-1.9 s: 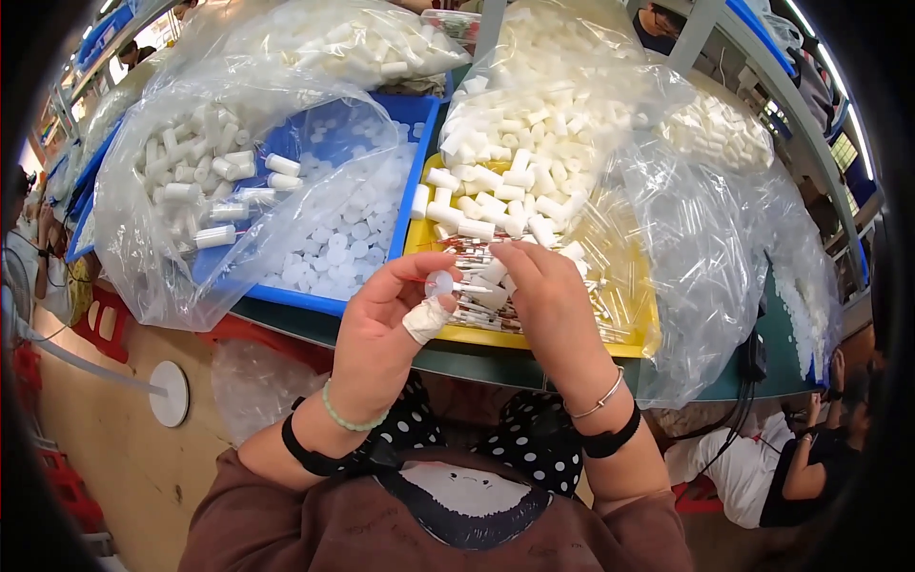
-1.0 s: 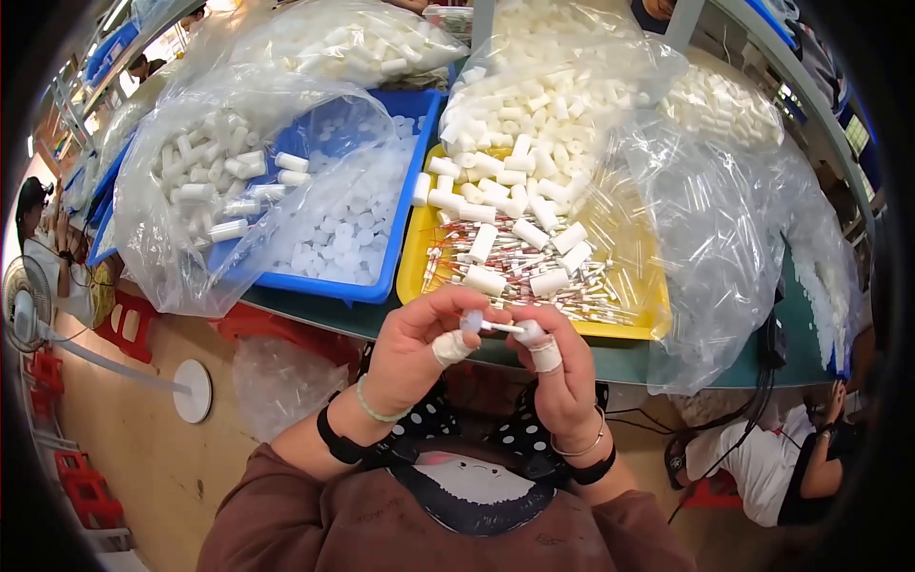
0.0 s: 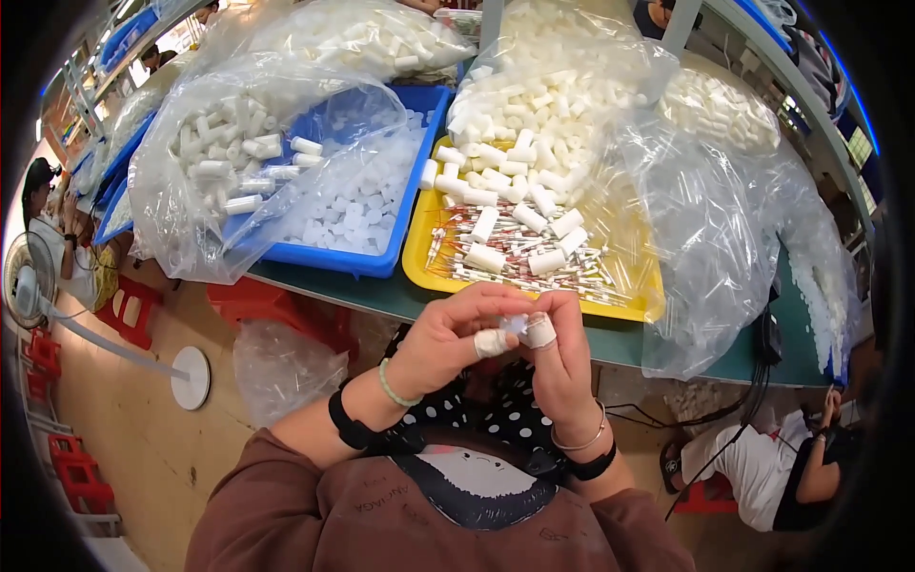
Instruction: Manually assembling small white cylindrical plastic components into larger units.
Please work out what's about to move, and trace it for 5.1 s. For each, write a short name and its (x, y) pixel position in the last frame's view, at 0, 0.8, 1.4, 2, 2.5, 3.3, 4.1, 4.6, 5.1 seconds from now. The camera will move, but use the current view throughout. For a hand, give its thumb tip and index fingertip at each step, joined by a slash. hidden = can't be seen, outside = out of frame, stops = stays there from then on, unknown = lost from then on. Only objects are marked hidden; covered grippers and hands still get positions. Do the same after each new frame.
translucent round cap with wired stem: (515, 325) (475, 306) (457, 272) (456, 262) (466, 282) (499, 300) (510, 330) (516, 348) (502, 362)
white cylindrical sleeve: (535, 323) (501, 319) (482, 286) (484, 275) (489, 294) (511, 309) hidden hidden hidden
clear plastic tube: hidden hidden hidden (510, 295) (508, 306) (517, 313) hidden hidden hidden
left hand: (508, 339)/(525, 305) (482, 307)/(502, 299) (453, 269)/(476, 262) (453, 262)/(478, 251) (467, 282)/(490, 274) (486, 315)/(514, 262) (517, 350)/(540, 351) (491, 345)/(533, 325) (501, 375)/(529, 352)
right hand: (536, 317)/(531, 314) (592, 296)/(598, 281) (617, 273)/(622, 245) (505, 314)/(508, 277) (509, 322)/(506, 295) (513, 316)/(518, 290) (511, 347)/(496, 321) (492, 358)/(498, 321) (481, 374)/(472, 342)

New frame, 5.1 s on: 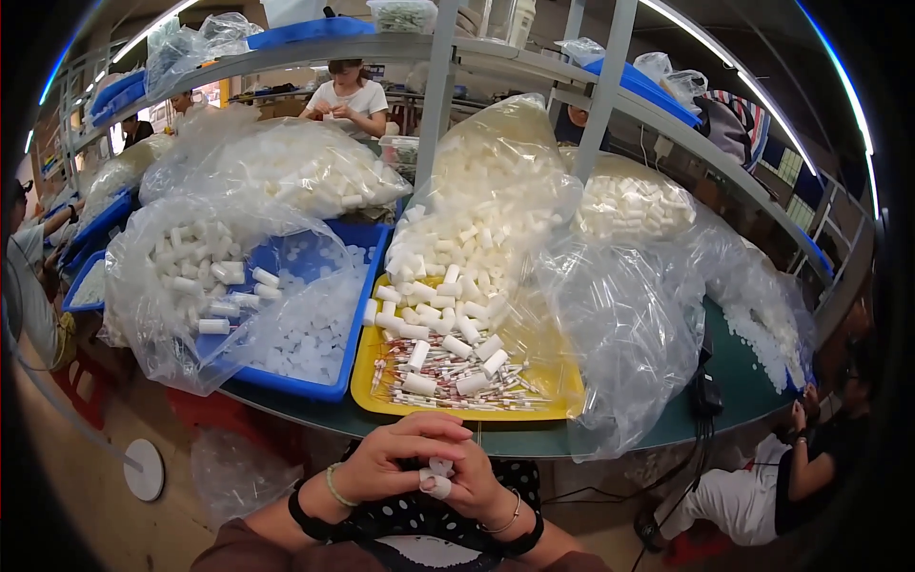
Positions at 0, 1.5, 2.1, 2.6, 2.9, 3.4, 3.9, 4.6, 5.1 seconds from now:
translucent round cap with wired stem: (440, 465) (430, 389) (429, 406) (401, 381) (413, 409) hidden hidden hidden hidden
white cylindrical sleeve: hidden (427, 406) (427, 424) (409, 400) (416, 424) hidden hidden hidden hidden
clear plastic tube: hidden (427, 413) (427, 428) (411, 404) (416, 427) hidden hidden hidden hidden
white cylindrical sleeve: (419, 385) (419, 385) (419, 385) (419, 385) (419, 385) (419, 385) (419, 385) (419, 385) (434, 371)
left hand: (441, 475)/(461, 456) (410, 387)/(445, 371) (411, 390)/(439, 394) (385, 372)/(414, 365) (398, 388)/(419, 399) (290, 319)/(295, 287) (312, 353)/(330, 346) (316, 349)/(328, 334) (319, 349)/(330, 331)
right hand: (424, 475)/(415, 451) (428, 437)/(424, 422) (427, 444)/(415, 435) (430, 432)/(421, 405) (424, 441)/(417, 431) (513, 394)/(512, 375) (477, 390)/(467, 372) (440, 392)/(427, 375) (454, 382)/(444, 362)

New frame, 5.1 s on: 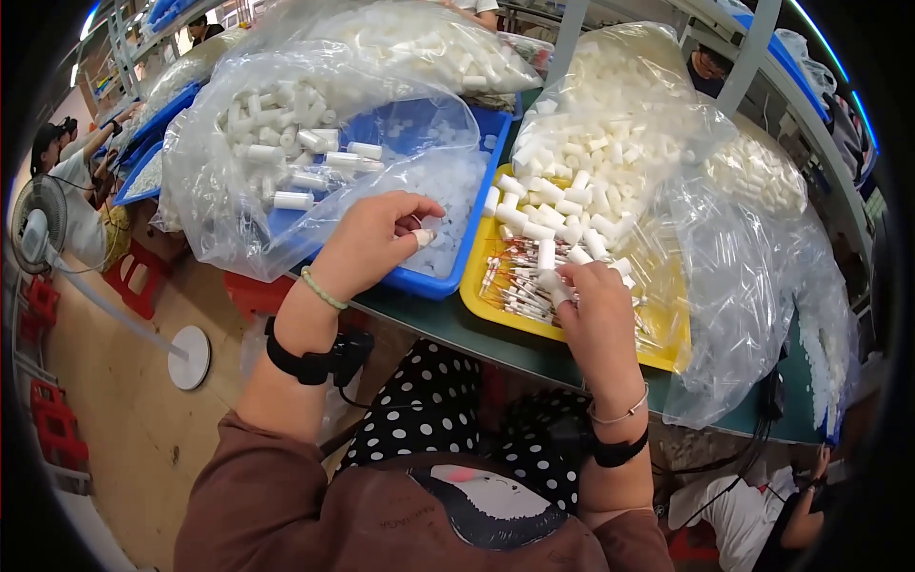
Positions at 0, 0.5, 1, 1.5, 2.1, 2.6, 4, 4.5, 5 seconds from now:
white cylindrical sleeve: (552, 283) (527, 295) hidden hidden (597, 315) (580, 369) (581, 356) (618, 368) (566, 343)
translucent round cap: hidden hidden hidden hidden (497, 278) (523, 308) (538, 337) (522, 305) (524, 323)
left hand: (423, 236)/(439, 217) (419, 241)/(438, 227) (421, 250)/(444, 231) (429, 247)/(444, 233) (498, 293)/(511, 258) (505, 303)/(531, 295) (530, 348)/(540, 327) (516, 309)/(527, 293) (521, 336)/(521, 308)
right hand: (569, 301)/(564, 275) (540, 298)/(543, 277) (536, 298)/(530, 287) (540, 296)/(532, 288) (572, 290)/(568, 275) (555, 346)/(563, 325) (540, 365)/(549, 347) (568, 354)/(583, 335) (553, 354)/(558, 334)

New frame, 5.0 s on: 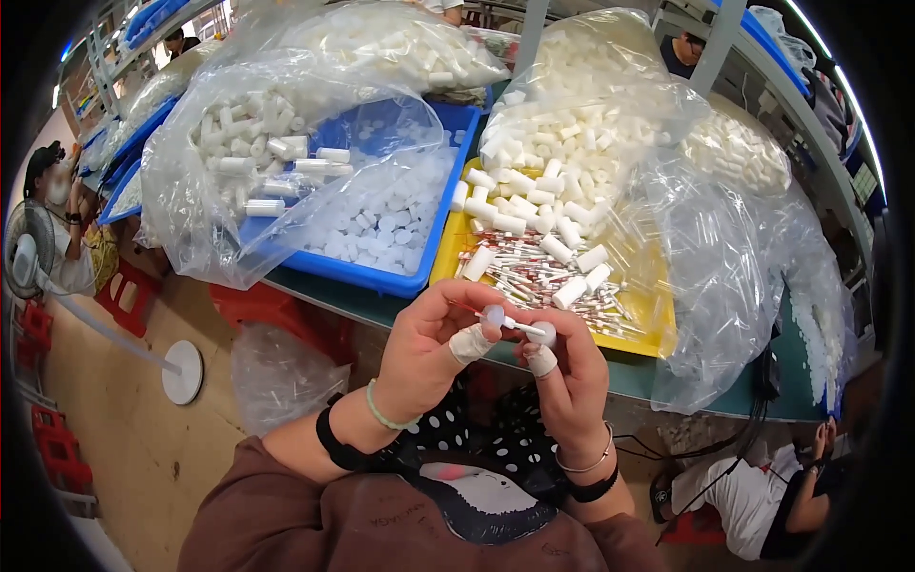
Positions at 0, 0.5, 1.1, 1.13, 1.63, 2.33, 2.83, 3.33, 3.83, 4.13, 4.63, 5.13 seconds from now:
white cylindrical sleeve: (542, 335) (543, 341) (532, 342) (529, 349) (531, 349) (515, 322) (510, 316) (516, 312) (532, 325) hidden hidden hidden
translucent round cap: (493, 316) (509, 338) (517, 333) (514, 333) (513, 328) (488, 303) (483, 303) (487, 300) (513, 315) (540, 343) (554, 358) (566, 372)
left hand: (489, 329)/(491, 301) (503, 353)/(509, 321) (513, 345)/(526, 320) (512, 342)/(524, 318) (510, 331)/(528, 316) (489, 308)/(510, 295) (480, 300)/(502, 290) (487, 300)/(507, 287) (497, 310)/(539, 285) (523, 376)/(550, 302) (547, 364)/(585, 347) (537, 376)/(572, 331)
right hand: (529, 347)/(533, 326) (541, 345)/(537, 326) (535, 334)/(518, 335) (538, 335)/(522, 333) (529, 358)/(530, 333) (634, 283)/(636, 261) (646, 291)/(648, 266) (535, 352)/(554, 340) (527, 346)/(547, 322) (542, 350)/(537, 333) (547, 370)/(529, 348) (542, 369)/(540, 347)

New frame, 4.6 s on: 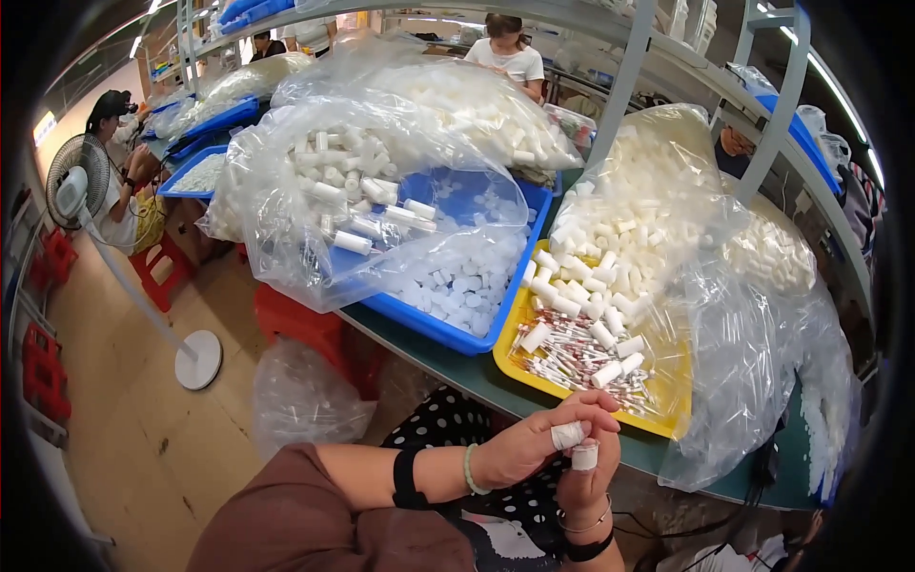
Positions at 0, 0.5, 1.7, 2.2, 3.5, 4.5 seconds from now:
translucent round cap: (589, 426) (596, 440) (562, 377) (566, 378) hidden hidden
left hand: (584, 430)/(616, 421) (573, 439)/(607, 406) (555, 362)/(579, 372) (554, 364)/(581, 367) (458, 291)/(478, 268) (469, 294)/(475, 284)
right hand: (583, 435)/(568, 416) (577, 435)/(576, 417) (556, 427)/(565, 406) (564, 432)/(569, 404) (606, 399)/(613, 377) (559, 373)/(556, 367)

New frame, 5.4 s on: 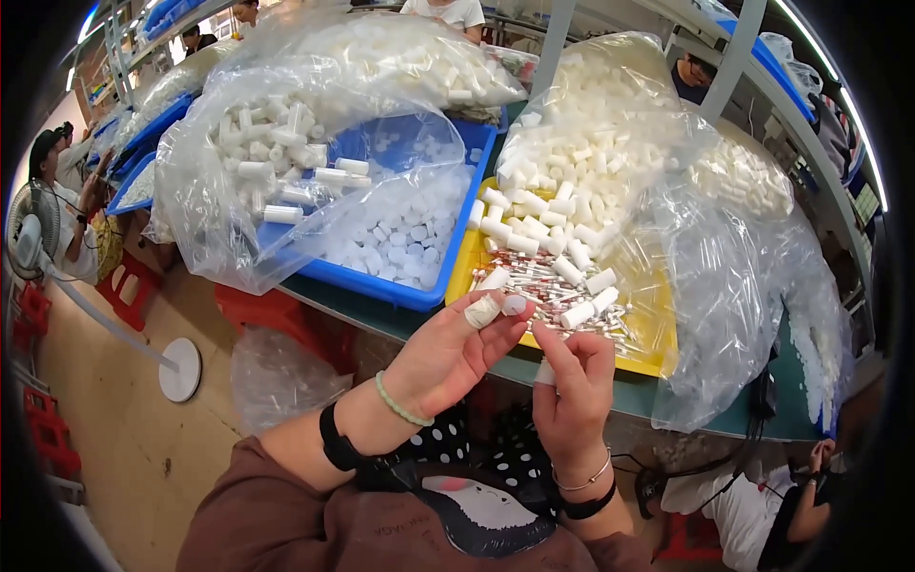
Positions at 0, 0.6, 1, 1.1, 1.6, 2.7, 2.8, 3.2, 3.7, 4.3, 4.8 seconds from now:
translucent round cap: (513, 305) (520, 318) (523, 319) (525, 319) (528, 323) (523, 324) (523, 324) (525, 330) (526, 340) (531, 353) (527, 351)
thin white stem with red wires: (540, 327) (548, 333) (544, 346) (547, 349) (540, 334) (535, 337) (535, 337) (536, 340) (550, 356) (544, 357) (538, 364)
left hand: (489, 298)/(508, 295) (511, 330)/(506, 294) (515, 337)/(512, 284) (512, 330)/(514, 283) (515, 332)/(516, 277) (513, 328)/(513, 289) (514, 330)/(514, 289) (515, 341)/(517, 292) (515, 349)/(521, 299) (522, 361)/(535, 337) (518, 347)/(525, 329)
right hand: (553, 368)/(541, 328) (563, 360)/(550, 326) (553, 368)/(538, 336) (541, 368)/(538, 337) (539, 356)/(543, 334) (534, 357)/(546, 333) (534, 357)/(545, 334) (541, 360)/(545, 337) (529, 358)/(552, 325) (541, 359)/(539, 356) (535, 362)/(546, 344)

